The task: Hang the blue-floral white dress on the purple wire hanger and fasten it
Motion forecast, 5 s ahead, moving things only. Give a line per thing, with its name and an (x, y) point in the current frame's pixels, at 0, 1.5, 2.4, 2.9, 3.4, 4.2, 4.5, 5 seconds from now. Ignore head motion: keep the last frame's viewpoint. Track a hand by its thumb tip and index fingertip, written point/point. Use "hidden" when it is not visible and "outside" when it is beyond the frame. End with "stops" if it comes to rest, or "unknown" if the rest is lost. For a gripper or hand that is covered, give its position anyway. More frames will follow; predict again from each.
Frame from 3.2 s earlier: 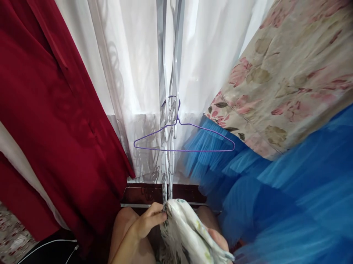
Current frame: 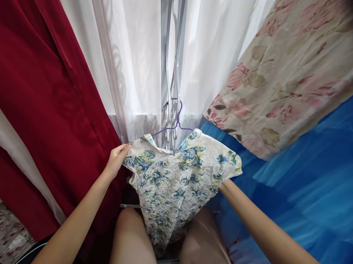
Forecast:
blue-floral white dress: (174, 187) (174, 205) (150, 184) (157, 186) (161, 188) (161, 184) (162, 178) (161, 172)
purple wire hanger: (178, 136) (160, 145) (150, 130) (158, 134) (167, 139) stops
left hand: (132, 146)/(133, 150) (153, 134)/(154, 140) (182, 107)/(185, 108) unknown
right hand: (207, 158)/(202, 155) (227, 241)/(208, 223) unknown

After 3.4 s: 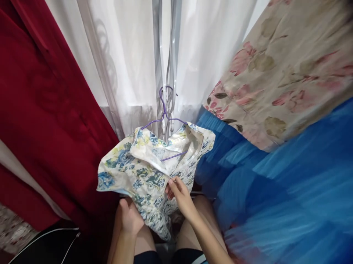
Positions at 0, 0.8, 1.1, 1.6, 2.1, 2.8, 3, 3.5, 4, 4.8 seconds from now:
blue-floral white dress: (157, 182) (157, 178) (158, 172) (157, 166) (156, 170) (162, 176) (163, 174) (159, 163) (171, 181) (204, 198)
left hand: (137, 193)/(146, 180) (142, 193)/(136, 188) (164, 192)/(162, 183) (163, 189)/(164, 192) (167, 198)/(169, 200) (167, 144)/(169, 141) (164, 144)/(168, 142) (114, 123)/(112, 122) (137, 162)/(137, 161) (179, 193)/(174, 195)
right hand: (170, 180)/(170, 187) (168, 182)/(170, 191) (164, 186)/(165, 190) (165, 166)/(165, 172) (171, 137)/(170, 143) (169, 147)/(170, 153) (171, 145)/(171, 151) (174, 155)/(175, 161) (185, 174)/(188, 180) (230, 163)/(239, 169)

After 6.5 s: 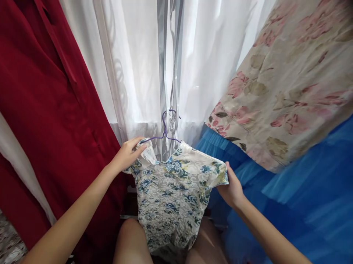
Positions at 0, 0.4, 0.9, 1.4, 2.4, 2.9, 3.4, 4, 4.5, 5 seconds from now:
blue-floral white dress: (172, 197) (173, 184) (101, 243) (169, 190) (173, 193) (173, 185) (177, 182) (173, 188) (177, 190) (182, 196)
purple wire hanger: (165, 142) (153, 131) (130, 189) (190, 143) (180, 149) stops
left hand: (146, 145)/(148, 143) (145, 132)/(142, 137) (170, 152)/(173, 163) (142, 165)/(152, 161) (157, 213)/(153, 203) (165, 220)/(158, 212) (179, 220)/(180, 222) (176, 200)/(177, 194) (164, 142)/(165, 146) (138, 177)/(140, 181)
right hand: (222, 162)/(212, 169) (229, 140)/(213, 156) (177, 199)/(173, 165) (220, 168)/(221, 142) (173, 220)/(172, 226) (184, 216)/(184, 229) (185, 189)/(182, 199) (183, 156)/(179, 162) (178, 161)/(179, 169) (203, 188)/(202, 196)

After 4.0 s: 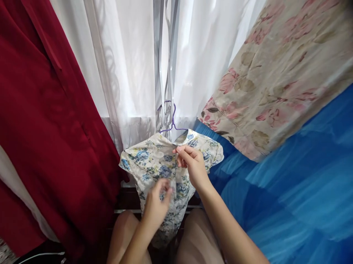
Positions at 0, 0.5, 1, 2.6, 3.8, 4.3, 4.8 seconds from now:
blue-floral white dress: (167, 177) (171, 179) (175, 186) (204, 234) (179, 191) (189, 191) (173, 183)
left hand: (170, 190)/(171, 184) (159, 134)/(160, 137) (132, 170)/(134, 174) (154, 236)/(153, 245) (142, 144)/(145, 140) (135, 145)/(139, 143) (143, 141)/(148, 137)
right hand: (178, 147)/(173, 153) (173, 152)/(173, 161) (195, 177)/(194, 184) (234, 209)/(228, 204) (214, 156)/(219, 142) unknown

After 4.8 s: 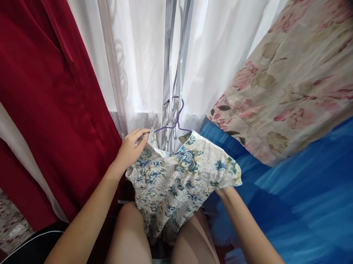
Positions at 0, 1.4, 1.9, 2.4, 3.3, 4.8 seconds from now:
blue-floral white dress: (176, 182) hidden hidden (155, 184) (164, 176) (159, 171)
purple wire hanger: (177, 134) hidden hidden (164, 136) stops
right hand: (226, 156)/(209, 153) (243, 210)/(206, 194) (216, 216)/(205, 212) (166, 199)/(166, 208) (163, 200)/(163, 209) (168, 170)/(172, 177)

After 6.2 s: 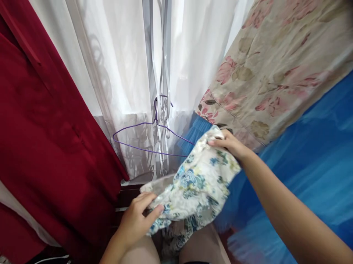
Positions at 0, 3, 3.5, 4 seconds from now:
blue-floral white dress: (193, 191) (163, 183) (168, 179) (171, 177)
purple wire hanger: (154, 136) (176, 136) stops
right hand: (213, 138)/(210, 144) (209, 159)/(205, 136) (189, 195)/(181, 161) (173, 204)/(175, 207)

